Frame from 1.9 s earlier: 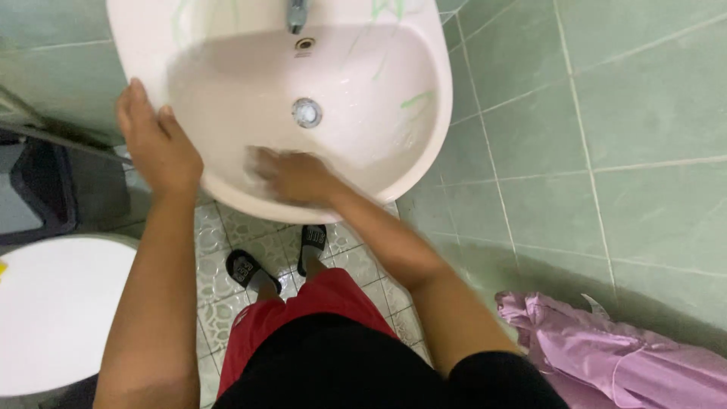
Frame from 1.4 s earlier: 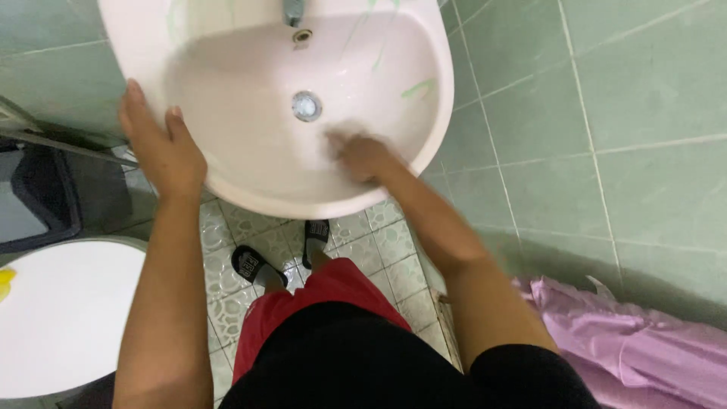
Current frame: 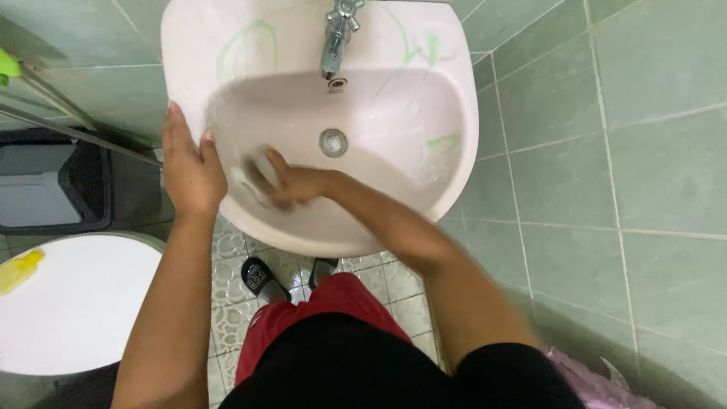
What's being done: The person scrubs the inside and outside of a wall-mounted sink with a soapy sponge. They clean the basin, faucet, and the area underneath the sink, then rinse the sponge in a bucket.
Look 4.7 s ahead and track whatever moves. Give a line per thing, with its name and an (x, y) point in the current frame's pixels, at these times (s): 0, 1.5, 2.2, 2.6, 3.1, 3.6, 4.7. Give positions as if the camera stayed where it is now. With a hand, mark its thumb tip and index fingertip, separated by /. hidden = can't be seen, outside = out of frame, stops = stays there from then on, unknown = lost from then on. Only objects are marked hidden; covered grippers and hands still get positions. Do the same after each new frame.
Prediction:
grey-white scrubbing sponge: (259, 174) (263, 157) (250, 180) (196, 104) outside (148, 33) (200, 54)
left hand: (205, 134)/(170, 104) (198, 139)/(167, 107) (167, 126)/(126, 99) (219, 179)/(198, 187) (218, 135)/(149, 87) (209, 121)/(153, 82) (209, 116)/(152, 63)
right hand: (268, 206)/(266, 151) (267, 182)/(272, 132) (256, 203)/(245, 145) (193, 125)/(183, 73) (173, 16)/outside (156, 61)/(140, 2) (205, 84)/(213, 27)

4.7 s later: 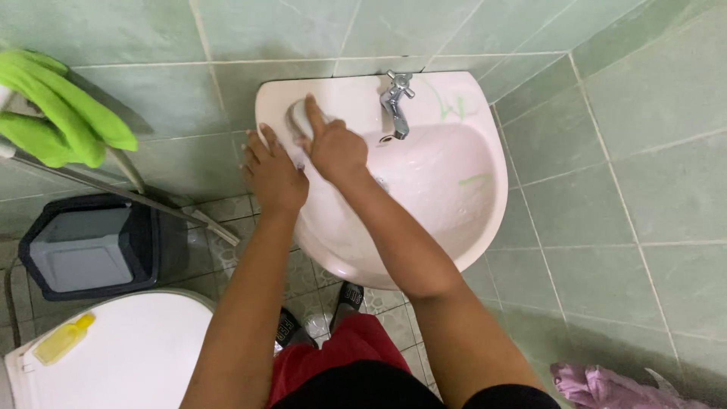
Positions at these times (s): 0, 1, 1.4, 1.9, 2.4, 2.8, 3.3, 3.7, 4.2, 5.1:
grey-white scrubbing sponge: (303, 118) (347, 89) (380, 127) (375, 126) (298, 171) (382, 263) (499, 252) (514, 178) (466, 79) (482, 80)
left hand: (299, 166)/(262, 127) (302, 164)/(262, 126) (303, 165)/(262, 127) (307, 161)/(268, 124) (258, 162)/(264, 143) (398, 273)/(389, 226) (513, 246)/(500, 219) (504, 182)/(503, 153) (336, 175)/(294, 170) (334, 140)/(315, 88)
right hand: (305, 140)/(314, 98) (340, 108)/(357, 73) (371, 142)/(399, 111) (364, 141)/(392, 108) (298, 194)/(302, 145) (385, 287)/(381, 242) (493, 261)/(492, 234) (524, 191)/(519, 158) (461, 92)/(474, 62) (467, 91)/(487, 70)

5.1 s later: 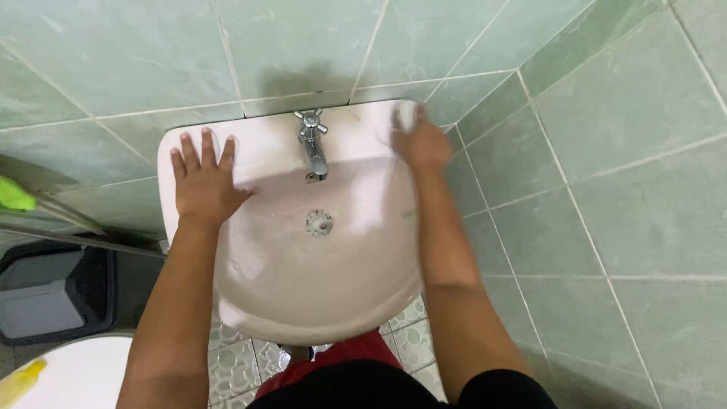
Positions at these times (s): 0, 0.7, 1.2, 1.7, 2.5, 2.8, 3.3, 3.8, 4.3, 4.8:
grey-white scrubbing sponge: (406, 117) (423, 119) (369, 153) (346, 137) (336, 162) (321, 159) (344, 168) (330, 168) (293, 118) (329, 113)
left hand: (252, 189)/(228, 139) (261, 194)/(242, 137) (258, 191)/(243, 133) (258, 195)/(244, 137) (262, 192)/(243, 134) (267, 185)/(247, 127) (267, 185)/(248, 128) (266, 184)/(245, 130) (264, 177)/(238, 128) (258, 179)/(232, 126)
right hand: (388, 130)/(412, 106) (413, 129)/(442, 110) (344, 166)/(373, 157) (334, 153)/(356, 123) (333, 186)/(346, 154) (324, 177)/(325, 143) (344, 169)/(352, 154) (339, 152)/(334, 175) (299, 129)/(283, 118) (336, 133)/(329, 104)

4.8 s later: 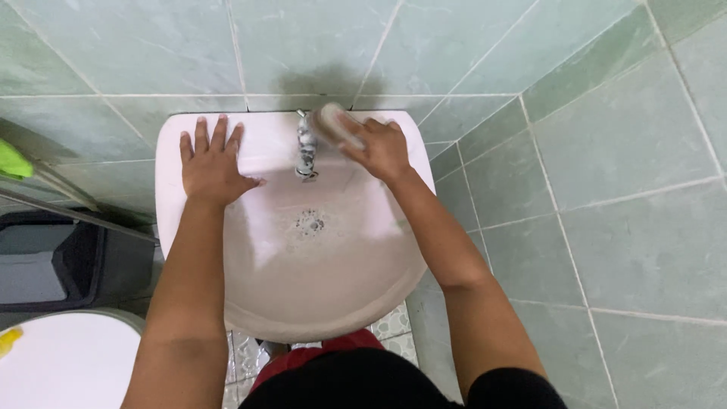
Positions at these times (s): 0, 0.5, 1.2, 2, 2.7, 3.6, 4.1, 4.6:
grey-white scrubbing sponge: (336, 126) (367, 130) (381, 148) (344, 162) (435, 183) (317, 298) (307, 228) (389, 194)
left hand: (259, 183)/(239, 128) (264, 184)/(244, 131) (269, 191)/(249, 132) (290, 184)/(285, 134) (291, 184)/(278, 126) (297, 176)/(276, 135) (229, 198)/(202, 155) (215, 205)/(178, 164)
right hand: (341, 146)/(338, 118) (363, 149)/(370, 118) (380, 169)/(389, 138) (344, 188)/(351, 155) (433, 202)/(445, 173) (326, 312)/(313, 286) (320, 238)/(298, 224) (398, 213)/(386, 183)

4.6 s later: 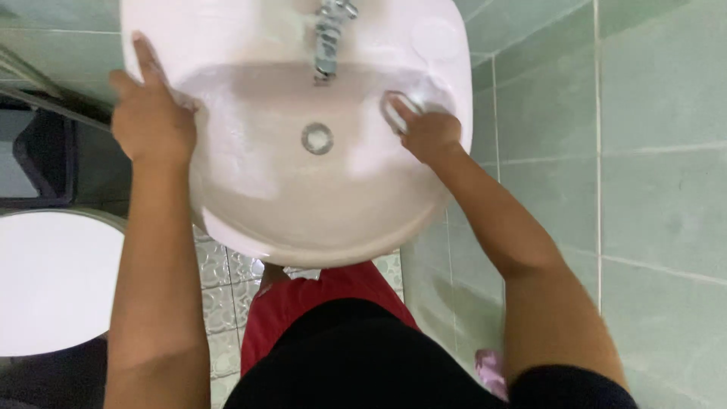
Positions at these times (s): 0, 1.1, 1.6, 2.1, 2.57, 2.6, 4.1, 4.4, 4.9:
grey-white scrubbing sponge: (399, 111) (299, 198) (410, 106) (362, 93) (324, 130) (302, 128) (385, 118) (214, 122) (406, 102)
left hand: (186, 102)/(128, 34) (194, 90)/(130, 40) (188, 91)/(126, 43) (197, 94)/(135, 47) (199, 93)/(139, 44) (198, 93)/(139, 44) (197, 100)/(141, 59) (185, 90)/(153, 59) (197, 89)/(139, 45)
right hand: (406, 135)/(396, 96) (305, 224)/(293, 177) (431, 107)/(402, 100) (377, 103)/(355, 105) (328, 138)/(311, 115) (318, 147)/(288, 113) (396, 119)/(394, 111) (201, 144)/(219, 106) (384, 98)/(407, 106)

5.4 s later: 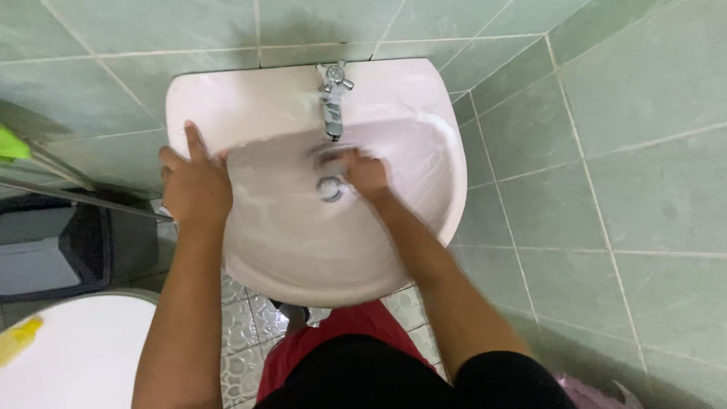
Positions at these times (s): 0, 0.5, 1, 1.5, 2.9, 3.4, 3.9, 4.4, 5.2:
grey-white scrubbing sponge: (335, 157) (307, 180) (364, 171) (399, 171) (323, 166) (356, 160) (316, 156) (247, 188) (333, 246)
left hand: (222, 153)/(185, 128) (232, 162)/(189, 136) (236, 165)/(191, 129) (234, 161)/(188, 127) (233, 155)/(187, 114) (236, 157)/(190, 117) (235, 154)/(190, 117) (227, 142)/(195, 116) (244, 154)/(190, 106)
right hand: (343, 174)/(353, 147) (323, 192)/(326, 172) (358, 185)/(379, 165) (409, 177)/(414, 166) (321, 159)/(314, 174) (336, 161)/(352, 165) (311, 179)/(332, 156) (246, 209)/(262, 177) (329, 257)/(357, 264)

